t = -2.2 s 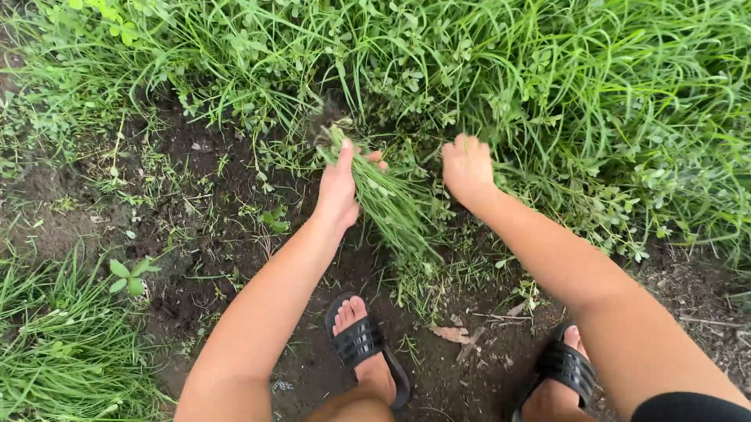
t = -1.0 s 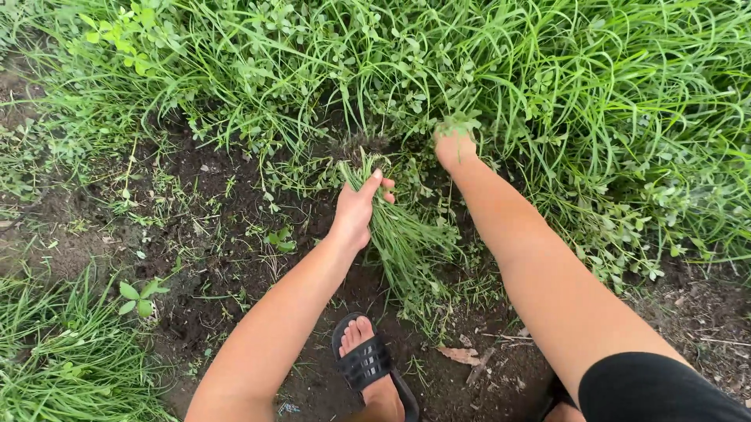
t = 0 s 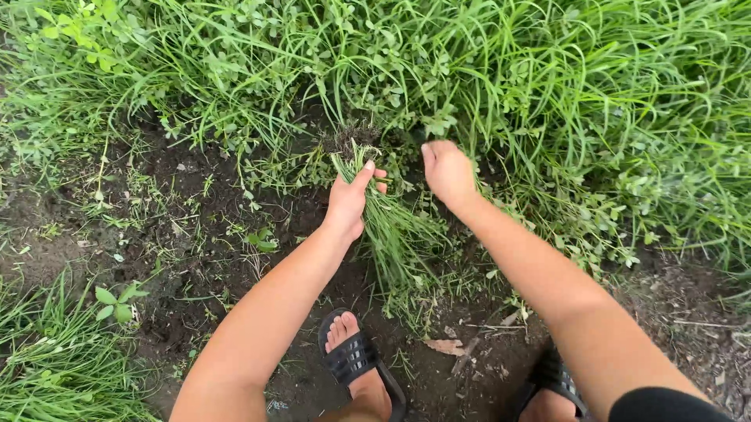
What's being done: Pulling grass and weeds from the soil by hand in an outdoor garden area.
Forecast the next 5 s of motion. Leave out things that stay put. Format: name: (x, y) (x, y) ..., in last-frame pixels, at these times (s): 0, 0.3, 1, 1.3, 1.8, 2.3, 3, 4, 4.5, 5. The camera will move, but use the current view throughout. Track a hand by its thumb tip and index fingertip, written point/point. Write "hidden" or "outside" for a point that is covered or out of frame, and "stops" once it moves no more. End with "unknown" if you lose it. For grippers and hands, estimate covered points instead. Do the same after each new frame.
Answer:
left hand: (371, 165)/(375, 167) (399, 172)/(398, 167) (379, 174)/(378, 171) (373, 173)/(374, 172) (375, 170)/(374, 167) (378, 169)/(378, 164) (380, 170)/(377, 165) (395, 175)/(384, 163) (367, 174)/(360, 168) (372, 173)/(366, 167)
right hand: (426, 150)/(431, 154) (402, 195)/(401, 181) (437, 154)/(439, 152) (428, 142)/(431, 136) (446, 158)/(453, 131) (450, 148)/(449, 144) (461, 128)/(466, 124) (403, 186)/(391, 175) (445, 127)/(445, 122) (443, 123)/(446, 120)

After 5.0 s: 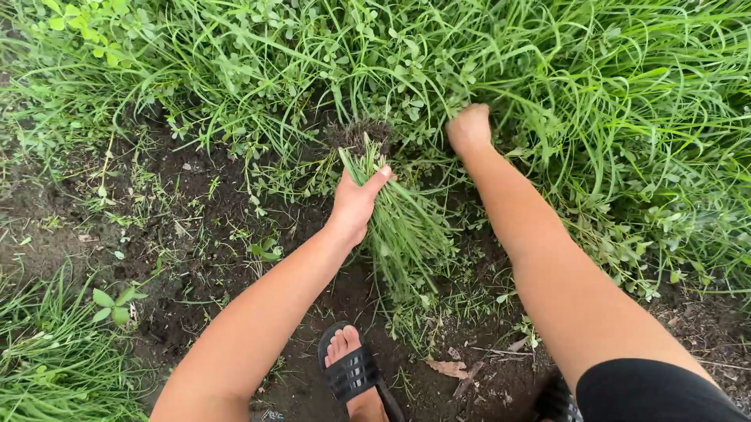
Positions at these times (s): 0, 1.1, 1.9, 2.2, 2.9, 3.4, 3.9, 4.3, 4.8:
bunch of grass with muddy roots: (390, 209) (382, 222) (290, 271) (204, 333) (71, 377) hidden hidden hidden hidden
left hand: (387, 170)/(380, 164) (391, 171)/(369, 156) (271, 239)/(239, 222) (154, 312)/(120, 305) (28, 370)/outside (178, 239)/(135, 226) (361, 151)/(322, 109) (452, 125)/(429, 82) (440, 135)/(430, 127)
right hand: (459, 125)/(462, 123) (415, 181)/(408, 162) (386, 181)/(384, 170) (212, 228)/(224, 217) (30, 370)/(66, 331) (189, 226)/(211, 211) (465, 87)/(455, 91) (608, 69)/(578, 77) (557, 121)/(541, 125)

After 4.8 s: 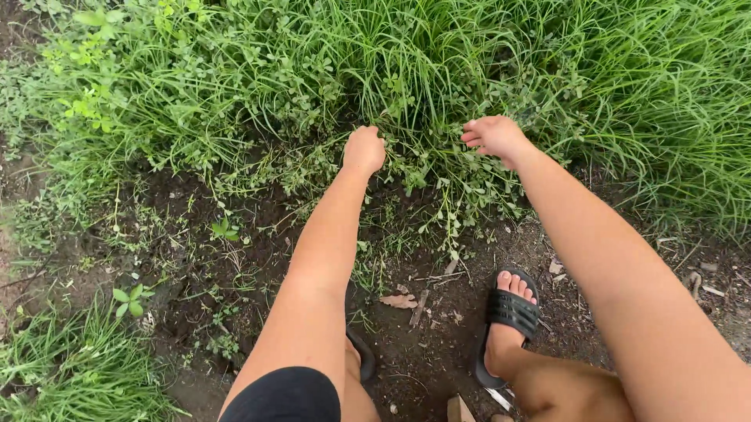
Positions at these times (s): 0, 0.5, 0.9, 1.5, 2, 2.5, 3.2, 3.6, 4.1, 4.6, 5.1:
left hand: (382, 141)/(375, 135) (364, 121)/(365, 120) (389, 103)/(381, 110) (386, 122)/(378, 123) (415, 161)/(402, 167) (435, 181)/(443, 173) (422, 144)/(430, 132) (412, 184)/(427, 180) (428, 143)/(419, 140) (408, 145)/(409, 141) (410, 142)/(412, 141)
right hand: (473, 123)/(464, 128) (437, 133)/(431, 134) (442, 136)/(437, 131) (461, 144)/(460, 146) (451, 169)/(435, 153) (461, 167)/(454, 162) (473, 148)/(461, 143) (441, 134)/(435, 132) (472, 139)/(471, 141) (481, 92)/(476, 90) (437, 127)/(438, 129)

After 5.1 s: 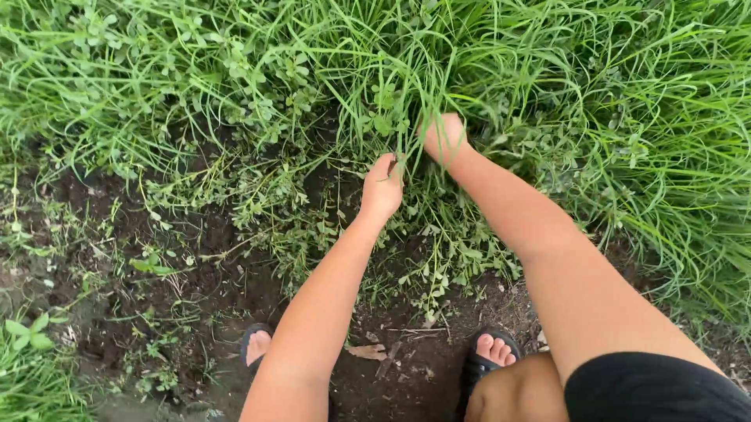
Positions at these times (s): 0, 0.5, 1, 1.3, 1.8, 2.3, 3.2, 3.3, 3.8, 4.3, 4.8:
bunch of grass with muddy roots: (394, 168) (395, 159) (393, 160) (357, 190) (358, 215) (362, 200) (371, 183) (367, 187) (374, 203) (372, 202) (381, 199)
left hand: (403, 167)/(405, 164) (401, 155)/(398, 149) (403, 156)/(404, 159) (344, 172)/(352, 170) (349, 178)/(360, 182) (360, 167)/(365, 172) (345, 161)/(344, 161) (338, 164)/(345, 163) (362, 172)/(362, 166) (362, 174)/(362, 167) (356, 160)/(361, 162)
right hand: (434, 138)/(435, 140) (426, 130)/(427, 132) (407, 148)/(405, 147) (369, 186)/(350, 155) (400, 132)/(403, 126) (423, 142)/(426, 139) (375, 143)/(379, 143) (384, 141)/(384, 134) (395, 130)/(396, 123) (402, 120)/(406, 117) (366, 162)/(367, 164)

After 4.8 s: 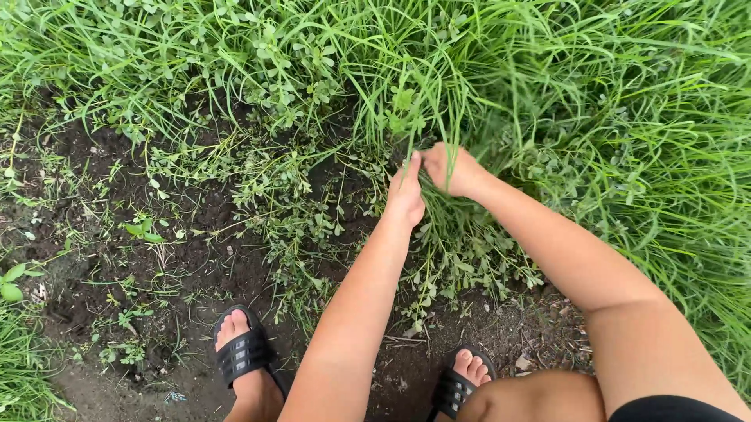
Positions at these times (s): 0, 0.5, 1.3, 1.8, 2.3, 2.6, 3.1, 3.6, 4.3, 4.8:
bunch of grass with muddy roots: (433, 202) (421, 206) (422, 203) (413, 212) (421, 229) (424, 225) (425, 219) (462, 219) (455, 220) (472, 213)
left hand: (417, 159)/(418, 161) (398, 167)/(401, 170) (402, 166)/(406, 169) (378, 170)/(383, 166) (394, 187)/(404, 191) (400, 183)/(407, 186) (404, 179)/(413, 184) (452, 164)/(446, 163) (426, 159)/(433, 158) (411, 183)/(411, 188)
right hand: (431, 162)/(430, 165) (431, 143)/(431, 142) (431, 134)/(431, 132) (391, 176)/(389, 153) (428, 132)/(426, 113) (441, 131)/(442, 112) (451, 135)/(453, 130) (451, 188)/(446, 182) (430, 199)/(429, 177) (451, 201)/(446, 184)

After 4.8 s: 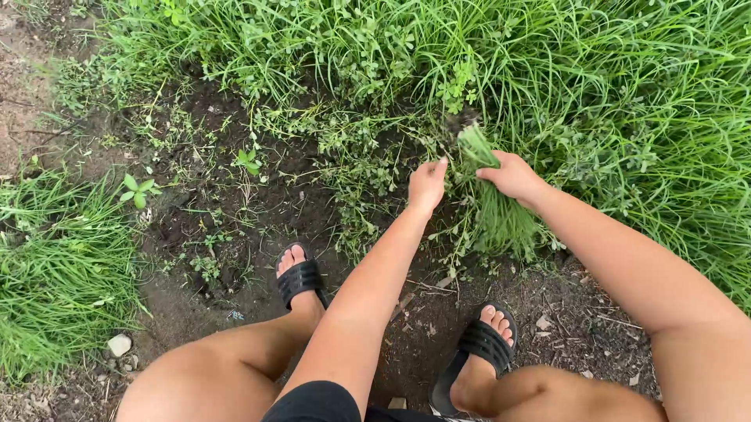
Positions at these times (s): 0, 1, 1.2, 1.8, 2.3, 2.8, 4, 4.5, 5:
bunch of grass with muddy roots: (494, 188) (517, 199) (510, 198) (518, 194) (514, 194) (498, 192) (517, 191) (527, 182) (524, 186)
left hand: (443, 156)/(441, 165) (449, 148)/(450, 153) (495, 159)/(494, 156) (411, 124)/(404, 123) (411, 117)/(409, 121) (480, 163)/(484, 162) (452, 134)/(446, 139) (463, 106)/(461, 106) (434, 122)/(435, 127)
right hand: (477, 174)/(474, 161) (505, 173)/(503, 170) (505, 164)/(499, 165) (507, 165)/(505, 165) (500, 168)/(501, 165) (487, 162)/(485, 159) (504, 162)/(505, 162) (521, 151)/(522, 154) (515, 155)/(516, 159)

